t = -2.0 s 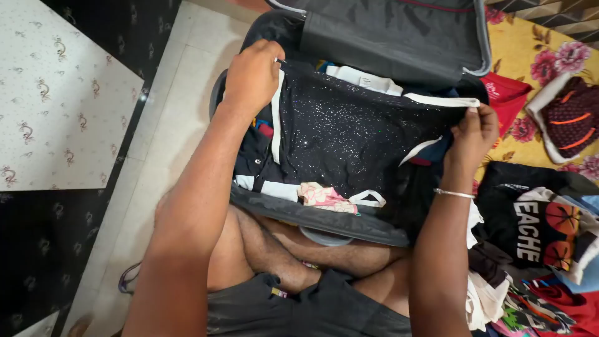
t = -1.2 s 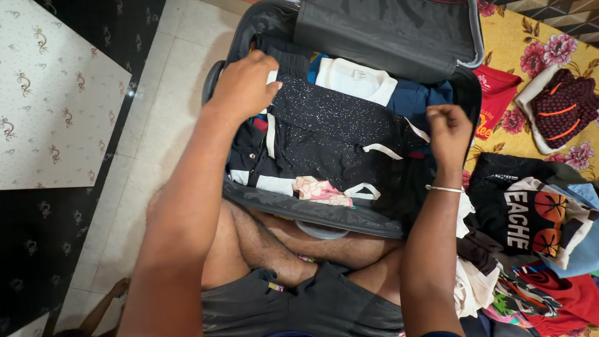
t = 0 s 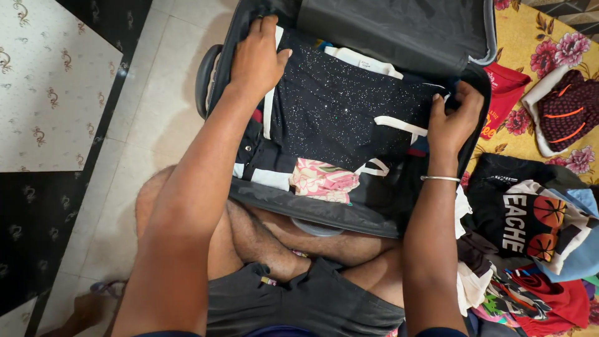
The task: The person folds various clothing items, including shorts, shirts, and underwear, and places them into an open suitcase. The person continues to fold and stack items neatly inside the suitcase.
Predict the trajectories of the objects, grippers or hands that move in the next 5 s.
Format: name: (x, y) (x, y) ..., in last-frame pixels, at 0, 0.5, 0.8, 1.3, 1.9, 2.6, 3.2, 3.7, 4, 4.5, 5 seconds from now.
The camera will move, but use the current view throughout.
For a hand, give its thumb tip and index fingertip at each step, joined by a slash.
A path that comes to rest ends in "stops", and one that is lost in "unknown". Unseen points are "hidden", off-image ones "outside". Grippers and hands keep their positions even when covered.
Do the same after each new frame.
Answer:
black speckled tank top with white trim: (344, 105) (345, 103) (344, 107) (344, 107) (347, 105) (357, 93) (354, 93) (355, 95) (355, 93) (361, 96) (356, 100)
left hand: (287, 52)/(273, 18) (289, 76)/(278, 55) (279, 143)/(280, 130) (271, 125)/(275, 121) (258, 124)/(264, 121) (280, 59)/(279, 42) (282, 102)/(265, 83) (269, 88)/(262, 74) (278, 83)/(252, 48) (294, 49)/(266, 46) (289, 49)/(270, 45)
right hand: (437, 98)/(458, 86) (440, 109)/(448, 108) (377, 178)/(380, 165) (375, 178)/(376, 171) (428, 151)/(429, 153) (432, 114)/(438, 114) (426, 119)/(445, 114) (422, 127)/(449, 113) (424, 125)/(449, 111) (422, 123)/(446, 112) (422, 119)/(446, 111)

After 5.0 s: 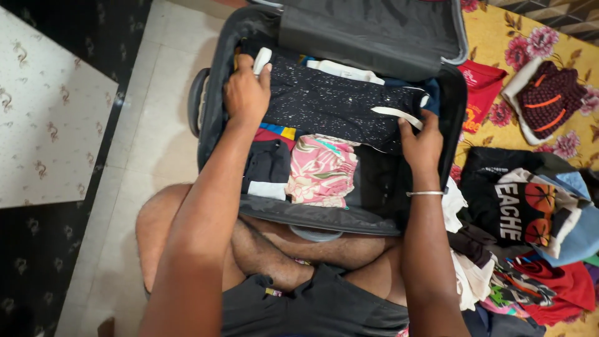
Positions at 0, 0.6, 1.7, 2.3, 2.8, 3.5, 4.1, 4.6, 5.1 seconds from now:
black speckled tank top with white trim: (337, 108) (334, 104) (338, 102) (340, 107) (337, 106) (345, 111) (371, 122) (364, 117) (378, 119)
left hand: (268, 66)/(250, 63) (269, 69)/(254, 73) (278, 82)/(257, 83) (274, 73)/(256, 81) (277, 79)/(257, 83) (275, 80)/(264, 80) (321, 97)/(315, 86) (312, 99)/(298, 99) (322, 102)/(327, 100)
right hand: (401, 121)/(423, 111) (398, 120)/(421, 116) (401, 116)/(424, 112) (402, 119)/(428, 112) (392, 121)/(423, 98) (308, 119)/(328, 90) (344, 88)/(322, 83) (351, 92)/(334, 87) (346, 103)/(347, 96)

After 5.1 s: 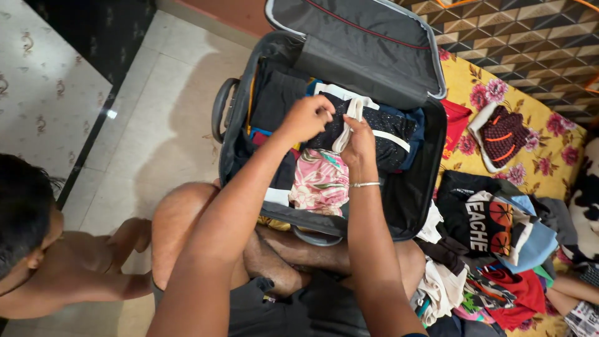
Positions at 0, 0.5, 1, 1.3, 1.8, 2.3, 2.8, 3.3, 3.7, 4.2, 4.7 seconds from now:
open gray suitcase: (339, 126) (339, 126) (339, 126) (339, 126) (312, 115) (312, 104) (316, 104) (328, 124) (332, 129) (342, 130) (349, 135)
left hand: (327, 114)/(332, 112) (319, 107)/(317, 106) (315, 121)/(313, 115) (265, 135)/(259, 135) (222, 37)/(214, 33) (224, 30)/(216, 34) (234, 6)/(226, 10) (155, 92)/(135, 86) (126, 174)/(108, 174) (130, 173)/(115, 173) (330, 157)/(327, 141)
right hand: (347, 116)/(348, 110) (401, 130)/(405, 120) (382, 155)/(396, 144) (540, 175)/(553, 166) (403, 168)/(419, 153) (407, 167)/(422, 156) (409, 163)/(425, 150) (417, 167)/(428, 152) (422, 169)/(429, 156) (426, 166)/(434, 156) (411, 154)/(430, 144)

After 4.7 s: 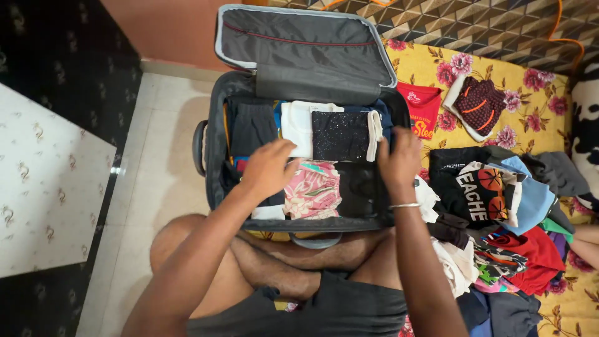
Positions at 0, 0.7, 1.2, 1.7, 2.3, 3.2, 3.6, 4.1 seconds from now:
black speckled tank top with white trim: (344, 137) (350, 136) (376, 136) (359, 157) (310, 173) (307, 182) (318, 180) (307, 185)
left hand: (297, 160)/(292, 146) (284, 158)/(280, 153) (294, 161)/(291, 154) (284, 144)/(300, 160) (300, 152)/(304, 148) (292, 178)/(280, 163) (309, 204)/(313, 172) (304, 184)/(301, 159)
right hand: (380, 141)/(395, 128) (317, 140)/(336, 125) (400, 134)/(389, 124) (390, 160)/(375, 145) (349, 191)/(342, 191) (352, 213)/(356, 200) (322, 220)/(325, 210) (419, 210)/(424, 205)

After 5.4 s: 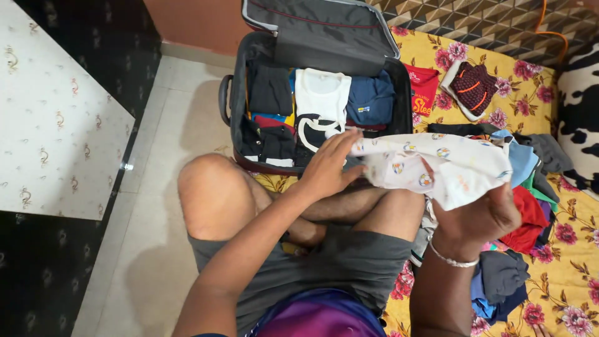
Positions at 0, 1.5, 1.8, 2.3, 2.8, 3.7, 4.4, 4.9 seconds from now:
white printed baby vest: (440, 167) (323, 231) (308, 196) (273, 141) (274, 155) (338, 45) (297, 124) (295, 114)
left hand: (361, 169)/(356, 135) (317, 203)/(321, 186) (303, 179)/(308, 162) (239, 72)/(243, 69) (273, 127)/(279, 124) (253, 50)/(253, 45) (250, 170)/(251, 172) (252, 156)/(252, 157)
right hand: (504, 183)/(488, 147) (346, 186)/(351, 180) (345, 182)/(349, 177) (406, 128)/(401, 130) (299, 188)/(303, 177) (443, 71)/(442, 64) (373, 144)/(367, 140) (366, 111)/(367, 107)

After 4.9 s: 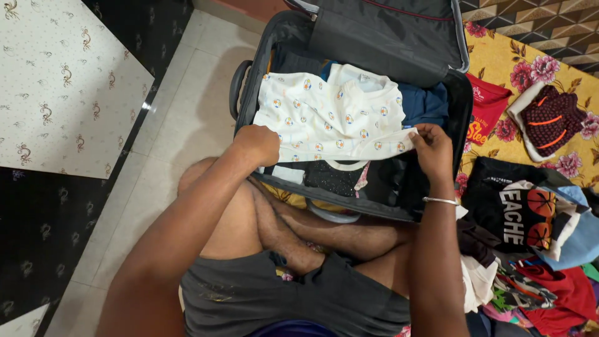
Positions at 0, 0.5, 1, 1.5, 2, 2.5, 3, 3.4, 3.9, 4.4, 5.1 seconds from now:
white printed baby vest: (329, 122) (329, 117) (330, 115) (327, 117) (329, 118) (334, 117) (334, 126) (331, 129) (330, 131) (328, 131) (350, 96)
left hand: (269, 151)/(268, 150) (276, 127)/(275, 120) (280, 133)/(281, 130) (276, 115)/(277, 110) (292, 85)/(293, 65) (288, 84)/(292, 81) (283, 112)/(292, 110) (298, 130)/(287, 122) (277, 107)/(278, 107) (276, 118)/(278, 109) (306, 66)/(307, 44)
right hand: (411, 133)/(414, 128) (404, 133)/(410, 128) (403, 135)/(409, 130) (405, 127)/(413, 125) (391, 96)/(397, 74) (407, 97)/(407, 92) (421, 104)/(414, 101) (417, 108)/(411, 117) (395, 131)/(402, 117) (391, 139)/(392, 130) (431, 94)/(440, 90)

